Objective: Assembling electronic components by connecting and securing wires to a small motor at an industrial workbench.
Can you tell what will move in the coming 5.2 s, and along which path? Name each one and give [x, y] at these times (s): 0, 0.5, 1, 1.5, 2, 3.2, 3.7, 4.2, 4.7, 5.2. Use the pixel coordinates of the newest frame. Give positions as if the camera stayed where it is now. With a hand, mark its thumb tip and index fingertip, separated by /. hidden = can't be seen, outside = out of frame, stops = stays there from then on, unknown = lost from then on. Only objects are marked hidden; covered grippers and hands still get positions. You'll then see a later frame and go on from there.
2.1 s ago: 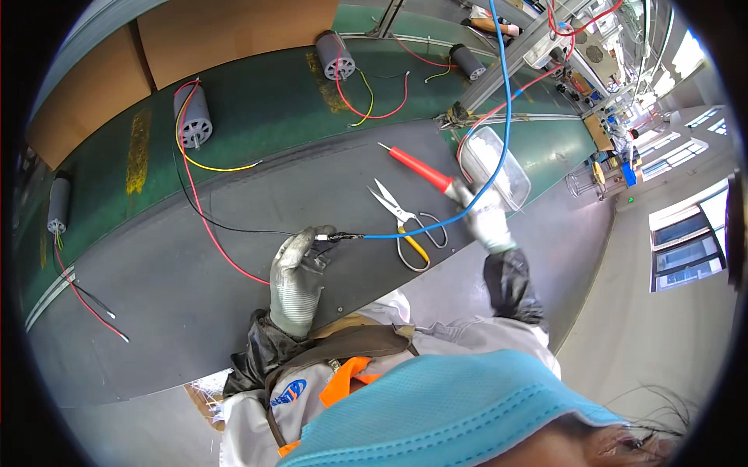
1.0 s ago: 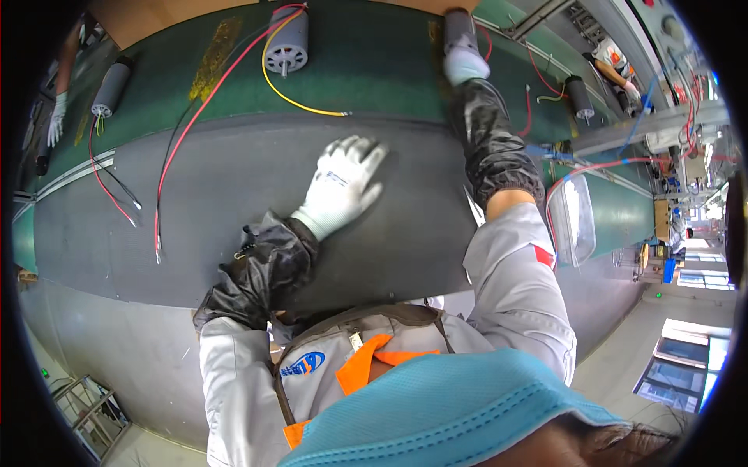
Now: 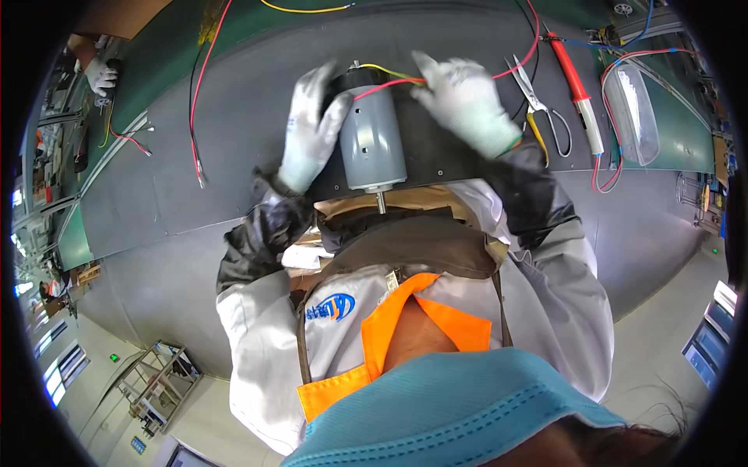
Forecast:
gray motor with wires: [370, 131] [364, 175] [336, 141] [356, 145] [371, 150] [374, 166] [387, 161] [396, 162] [400, 163] [408, 160]
white zip tie: hidden hidden hidden hidden [613, 106] [348, 128] [384, 93] [404, 90] [414, 99] [411, 101]
left hand: [349, 100]/[337, 69] [287, 88]/[318, 112] [296, 85]/[295, 126] [333, 90]/[320, 107] [347, 95]/[339, 112] [351, 115]/[357, 140] [373, 106]/[371, 102] [391, 100]/[390, 96] [402, 104]/[399, 98] [392, 111]/[379, 78]
right hand: [425, 84]/[422, 62] [319, 166]/[324, 150] [431, 149]/[404, 129] [617, 76]/[621, 75] [632, 96]/[627, 79] [397, 158]/[367, 153] [402, 93]/[388, 62] [414, 89]/[395, 65] [417, 91]/[394, 74] [430, 87]/[426, 84]

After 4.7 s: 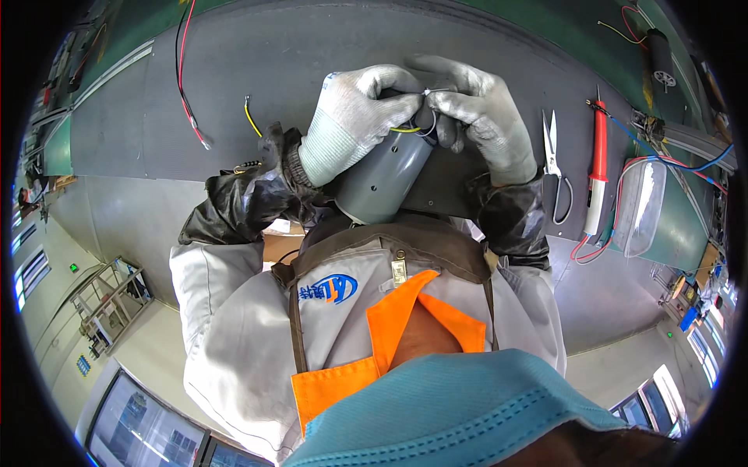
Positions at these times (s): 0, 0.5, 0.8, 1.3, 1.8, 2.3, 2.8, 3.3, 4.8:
yellow-handled scissors: [552, 170] [552, 170] [552, 170] [552, 170] [552, 170] [540, 186] [501, 177] [487, 180] [567, 170]
gray motor with wires: [386, 170] [394, 175] [399, 170] [391, 182] [360, 165] [357, 153] outside stops
white zip tie: [429, 103] [425, 102] [440, 82] hidden hidden hidden [459, 83] [464, 92] hidden
left hand: [413, 103]/[413, 93] [399, 109]/[398, 66] [396, 112]/[401, 82] [437, 132]/[436, 123] [399, 137]/[413, 126] [446, 128]/[455, 119] [447, 56]/[465, 59] [450, 62]/[476, 70] [279, 133]/[295, 127]
right hand: [436, 96]/[418, 66] [453, 95]/[450, 89] [463, 61]/[461, 64] [494, 73]/[467, 68] [449, 43]/[431, 45] [523, 224]/[542, 202] [508, 220]/[497, 166] [463, 201]/[484, 153] [642, 170]/[646, 150]

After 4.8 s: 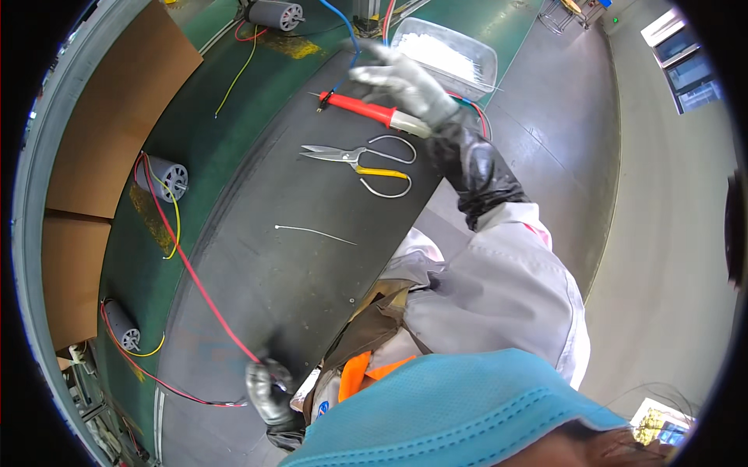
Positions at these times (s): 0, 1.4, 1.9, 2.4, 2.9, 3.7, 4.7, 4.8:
red and white test probe: [374, 113] [374, 113] [374, 113] [380, 100] [216, 172] [383, 90] stops
blue test lead with clip: [351, 41] [443, 195] [443, 190] [349, 175] [359, 131] [328, 141] [278, 55] [278, 55]
left hand: [262, 368]/[267, 354] [250, 275]/[259, 259] [266, 272]/[277, 256] [247, 285]/[253, 267] [248, 275]/[258, 257] [241, 279]/[259, 256] [252, 234]/[231, 218] [252, 232]/[234, 216]
right hand: [355, 80]/[344, 64] [293, 263]/[263, 236] [297, 264]/[266, 236] [405, 121]/[396, 90] [235, 158]/[222, 153] [363, 171]/[337, 130] [326, 135]/[317, 126] [304, 136]/[289, 123]

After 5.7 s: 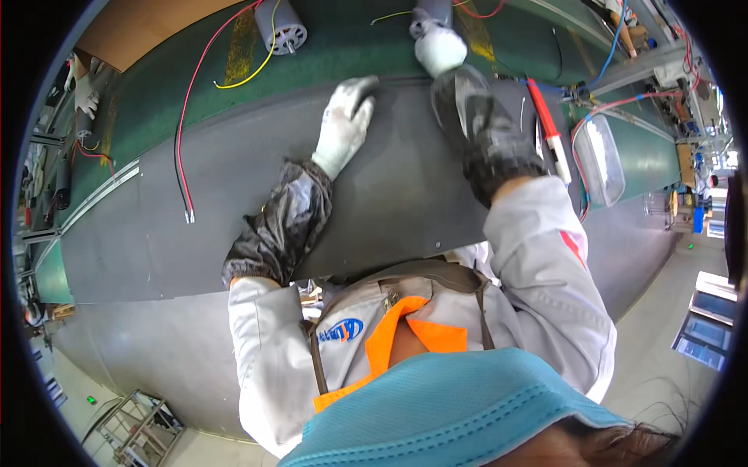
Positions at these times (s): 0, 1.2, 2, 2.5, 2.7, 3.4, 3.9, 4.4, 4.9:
gray motor with wires: [432, 16] [340, 221] [361, 240] [365, 248] [362, 252] [360, 254] [370, 251] [383, 254] [389, 250]
white zip tie: [521, 113] [521, 113] [463, 182] [400, 251] [387, 245] [337, 221] [370, 187] [397, 196] [398, 187]
left hand: [365, 103]/[367, 83] [319, 183]/[319, 214] [349, 219]/[329, 216] [335, 219]/[316, 242] [328, 203]/[324, 239] [332, 211]/[333, 215] [357, 202]/[347, 193] [385, 199]/[378, 189] [381, 210]/[371, 189]
right hand: [419, 35]/[413, 19] [342, 343]/[312, 332] [512, 89]/[518, 82] [421, 221]/[405, 203] [380, 243]/[366, 238] [379, 242]/[360, 244] [385, 188]/[369, 166] [396, 191]/[377, 179] [410, 174]/[407, 175]

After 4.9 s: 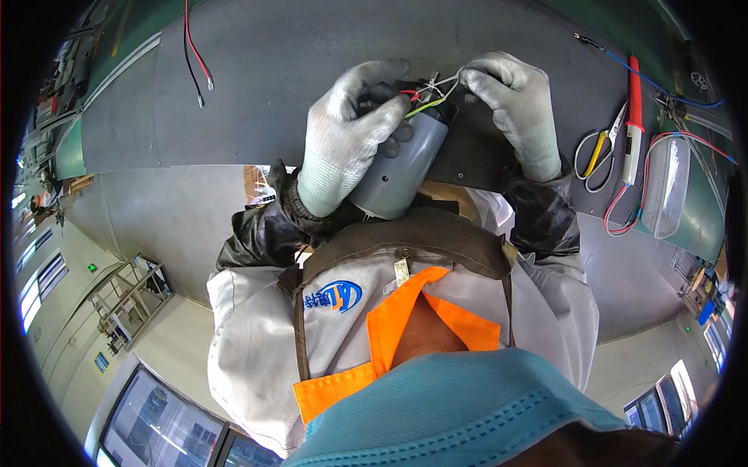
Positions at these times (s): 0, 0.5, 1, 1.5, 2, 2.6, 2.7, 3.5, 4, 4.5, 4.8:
yellow-handled scissors: [602, 148] [602, 148] [602, 148] [602, 148] [581, 196] [503, 161] [504, 160] [579, 133] stops
gray motor with wires: [400, 161] [412, 160] [407, 166] [410, 168] [407, 162] [407, 162] [407, 162] [400, 142] outside stops
white zip tie: [442, 84] [445, 65] [467, 76] [498, 94] [473, 88] [471, 87] [468, 87] hidden hidden hidden hidden
left hand: [405, 101]/[402, 73] [409, 108]/[414, 90] [424, 122]/[428, 110] [413, 136]/[425, 107] [463, 67]/[476, 73] [482, 42]/[482, 52] [476, 38]/[478, 50] [424, 164]/[428, 100] [347, 17]/[368, 9] [351, 188]/[362, 186] [400, 189]/[418, 180]
right hand: [465, 75]/[460, 76] [465, 43]/[462, 43] [476, 85]/[457, 90] [514, 51]/[513, 44] [566, 221]/[587, 196] [486, 179]/[505, 124] [488, 177]/[507, 126] [445, 130]/[440, 139] [483, 85]/[475, 57] [591, 55]/[577, 44] [639, 120]/[650, 110]

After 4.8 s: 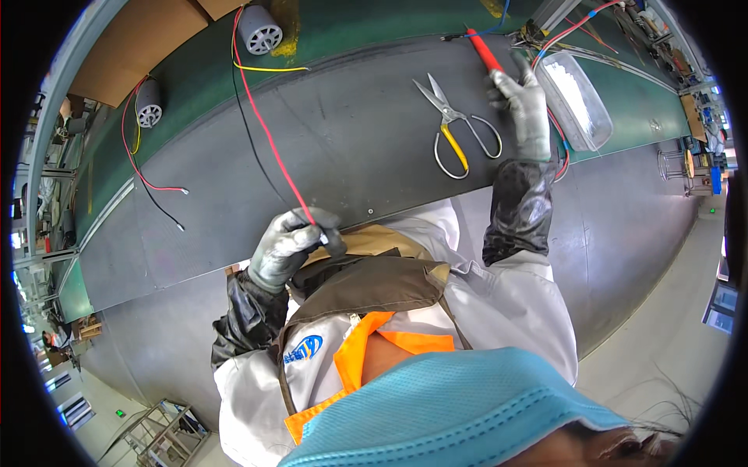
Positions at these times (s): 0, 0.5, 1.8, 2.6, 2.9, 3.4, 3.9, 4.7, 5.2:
red and white test probe: [492, 63] [492, 63] [492, 63] [492, 63] [492, 63] [492, 63] [385, 43] [416, 34] [507, 51]
blue test lead with clip: [500, 23] [397, 18] [502, 88] [479, 115] [476, 119] [471, 102] [485, 69] [476, 75] [466, 78]
left hand: [313, 232]/[333, 225] [285, 190]/[304, 176] [306, 107]/[321, 105] [295, 106]/[314, 105] [299, 108]/[316, 106] [296, 119]/[320, 110] [301, 115]/[322, 109] [298, 122]/[322, 113] [289, 124]/[315, 128]
right hand: [491, 70]/[503, 55] [411, 16]/[413, 0] [346, 122]/[341, 96] [345, 120]/[343, 90] [338, 120]/[338, 88] [375, 123]/[377, 85] [415, 56]/[414, 38] [432, 44]/[439, 41] [375, 157]/[356, 134]

